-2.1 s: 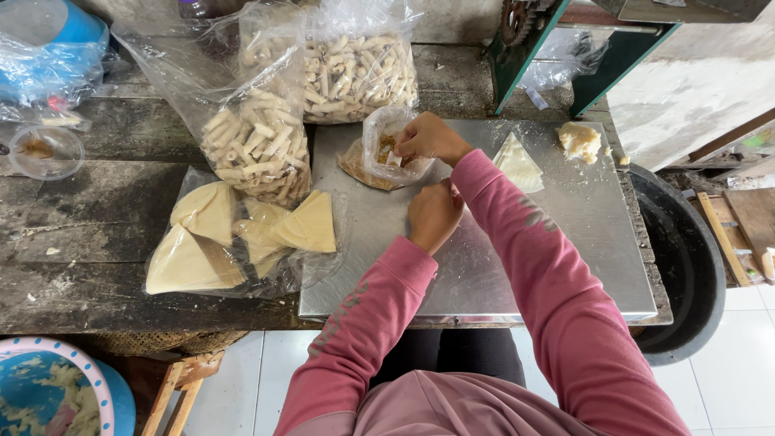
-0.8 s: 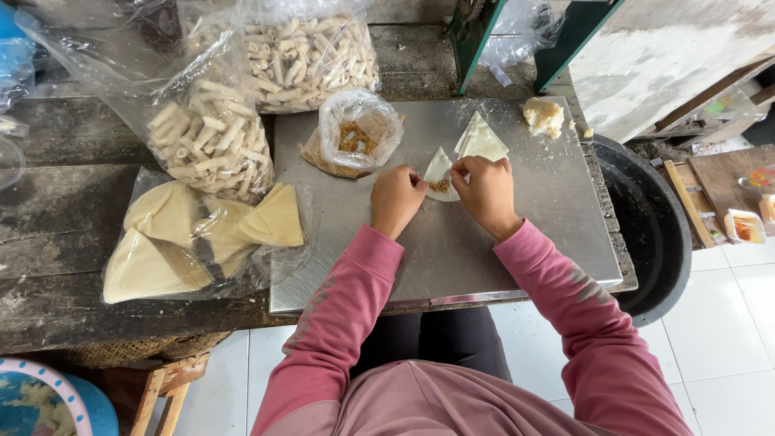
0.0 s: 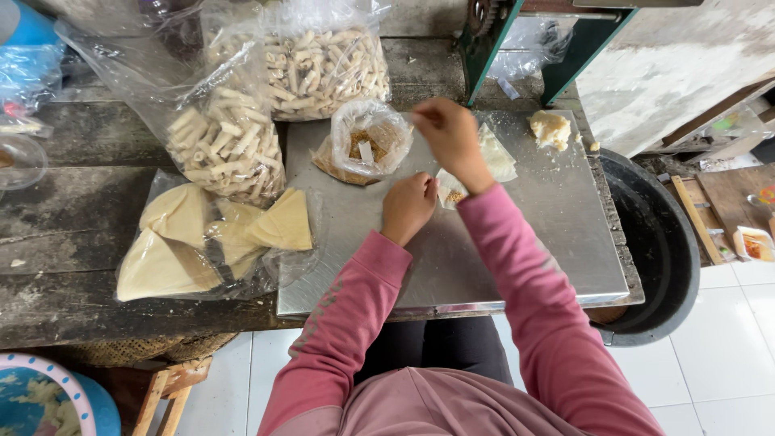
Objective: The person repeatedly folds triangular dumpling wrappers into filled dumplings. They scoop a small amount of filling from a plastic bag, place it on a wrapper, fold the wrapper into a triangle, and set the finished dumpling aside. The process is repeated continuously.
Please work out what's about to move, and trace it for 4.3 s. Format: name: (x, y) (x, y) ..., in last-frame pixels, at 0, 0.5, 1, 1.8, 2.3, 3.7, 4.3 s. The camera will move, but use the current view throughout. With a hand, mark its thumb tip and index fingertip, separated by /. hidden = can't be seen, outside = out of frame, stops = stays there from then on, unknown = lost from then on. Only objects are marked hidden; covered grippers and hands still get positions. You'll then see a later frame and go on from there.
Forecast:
left hand: (438, 179)/(432, 185) (445, 191)/(439, 188) (443, 191)/(439, 185) (438, 186)/(438, 187) (446, 197)/(440, 193) stops
right hand: (414, 118)/(416, 112) (475, 199)/(479, 196) (458, 200)/(457, 184) (451, 192)/(452, 188) (454, 201)/(459, 191) (456, 188)/(463, 181) (453, 192)/(456, 184)

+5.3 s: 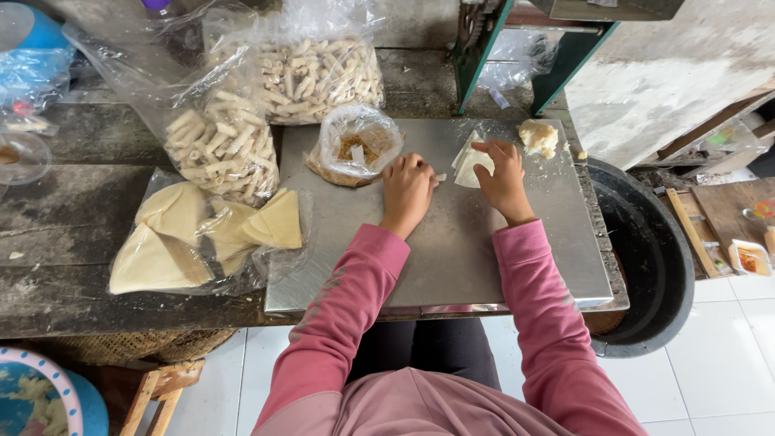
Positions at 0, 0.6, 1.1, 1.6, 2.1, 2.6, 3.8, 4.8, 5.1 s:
triangular dumpling wrapper: (473, 160) (478, 160) (481, 157) (484, 157) (485, 149) (485, 160) hidden hidden (419, 204)
left hand: (436, 180)/(430, 174) (248, 49)/(236, 22) (458, 176)/(459, 175) (459, 177)/(461, 176) (466, 167)/(472, 162) (455, 178)/(465, 167) (417, 193)/(415, 193) (416, 196)/(413, 192) (417, 202)/(408, 190)
right hand: (478, 170)/(475, 147) (484, 174)/(484, 161) (481, 175)/(481, 166) (478, 177)/(482, 165) (480, 171)/(481, 165) (520, 140)/(517, 138) (362, 160)/(356, 150) (356, 155)/(355, 152) (359, 153)/(358, 149)

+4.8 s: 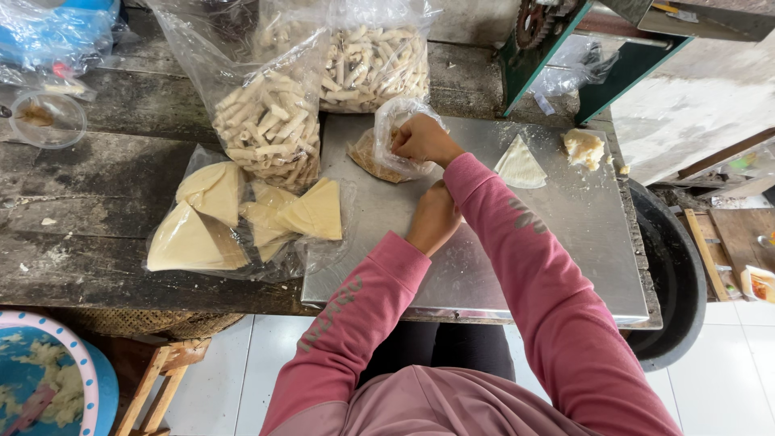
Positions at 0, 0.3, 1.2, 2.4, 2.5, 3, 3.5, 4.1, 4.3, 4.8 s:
small white plastic scoop: (397, 148) (400, 150) (477, 194) (447, 137) (411, 144) stops
triangular dumpling wrapper: hidden (463, 208) (482, 205) (478, 206) (475, 208) (484, 205) (485, 203) (485, 198) stops
left hand: (460, 199)/(457, 195) (460, 205)/(452, 193) (458, 208)/(457, 192) (460, 208)/(461, 192) (462, 206)/(461, 190) (466, 199)/(468, 191) (473, 211)/(475, 200) (477, 225)/(475, 215) (475, 219)/(476, 215) (480, 218)/(474, 208)
right hand: (398, 153)/(397, 149) (403, 151)/(402, 147) (486, 185)/(489, 183) (464, 130)/(469, 130) (454, 122)/(454, 123) (503, 222)/(514, 218) (503, 219)/(509, 219) (494, 219)/(493, 209) (491, 220)/(489, 212) (487, 212)/(483, 210)

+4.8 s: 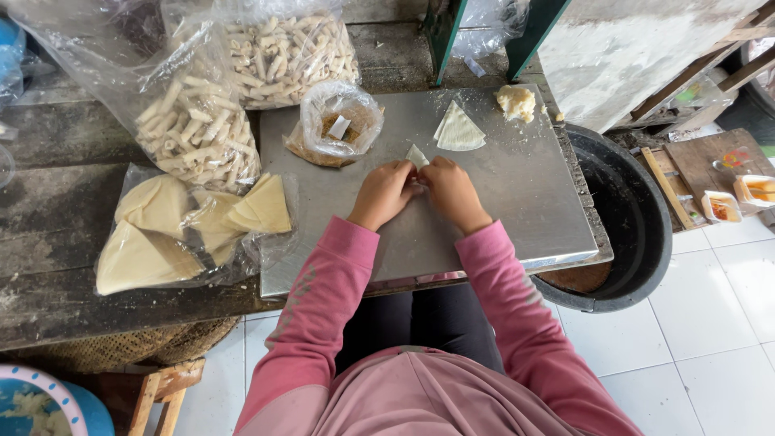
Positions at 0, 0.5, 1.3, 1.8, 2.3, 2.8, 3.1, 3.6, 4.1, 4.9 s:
triangular dumpling wrapper: (417, 161) (420, 169) (419, 167) (418, 163) (417, 162) (418, 164) (413, 143) (419, 148) (348, 59) hidden
left hand: (418, 185)/(410, 176) (417, 181)/(412, 177) (419, 180)/(414, 175) (417, 172)/(412, 169) (417, 171)/(411, 167) (412, 167)/(402, 157) (401, 132)/(396, 117) (418, 159)/(412, 149) (338, 56)/(363, 63) (415, 123)/(414, 128)
right hand: (425, 179)/(421, 178) (428, 176)/(431, 174) (425, 180)/(430, 172) (424, 177)/(430, 167) (424, 174)/(428, 165) (425, 166)/(429, 157) (417, 135)/(425, 126) (456, 123)/(464, 118) (441, 150)/(450, 136) (479, 132)/(483, 127)

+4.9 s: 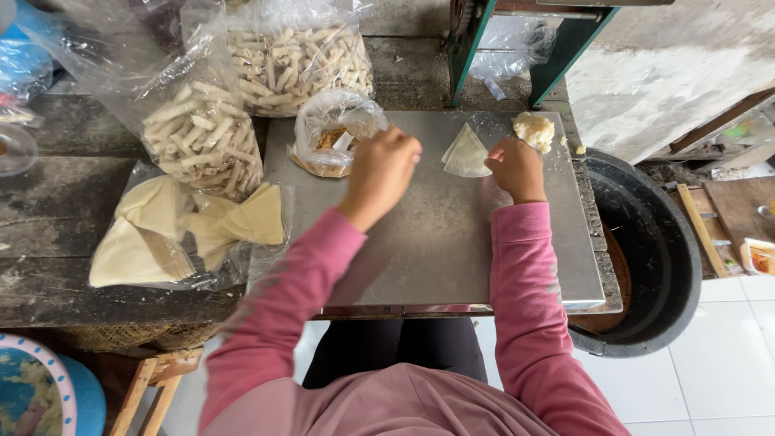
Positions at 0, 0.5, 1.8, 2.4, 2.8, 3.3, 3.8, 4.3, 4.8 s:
small white plastic scoop: (343, 142) (343, 142) (343, 142) (337, 143) (336, 142) (341, 139) (346, 135) (416, 185) (417, 193)
triangular dumpling wrapper: (467, 154) (472, 155) (424, 193) (406, 208) (410, 204) (409, 201) (409, 198) (419, 196) (419, 196)
left hand: (416, 149)/(415, 154) (458, 172)/(453, 167) (411, 197)/(401, 187) (405, 189)/(398, 188) (404, 190)/(399, 186) (409, 186)/(404, 187) (403, 195)/(392, 188) (399, 199)/(394, 188) (399, 201)/(394, 189)
right hand: (488, 161)/(492, 156) (490, 172)/(502, 172) (435, 176)/(434, 172) (345, 148)/(336, 137) (339, 137)/(334, 133) (332, 138)/(328, 131) (342, 124)/(344, 121) (421, 175)/(423, 172) (421, 187)/(422, 182)

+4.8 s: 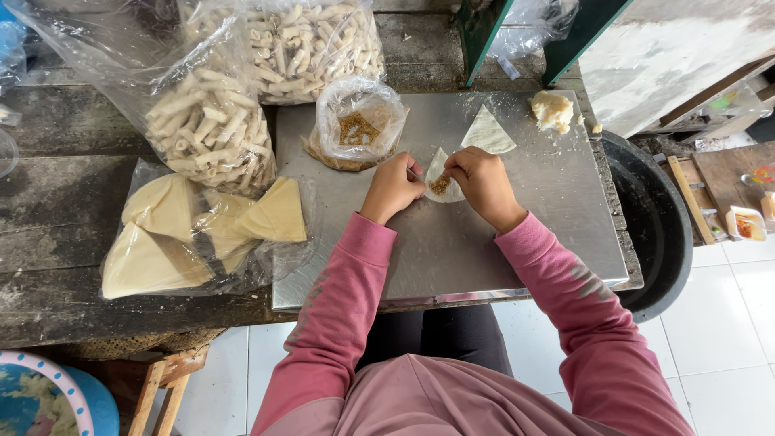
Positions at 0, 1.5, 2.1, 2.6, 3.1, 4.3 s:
small white plastic scoop: (444, 178) (354, 135) stops
left hand: (421, 187)/(415, 174) (437, 183)/(428, 170) (430, 191)/(433, 178) (433, 182)/(431, 178) (437, 188)/(430, 182) (439, 180)/(434, 175)
right hand: (449, 171)/(450, 166) (465, 190)/(472, 187) (452, 195)/(445, 185) (446, 192)/(446, 183) (446, 181)/(448, 178) (447, 180)/(450, 174)

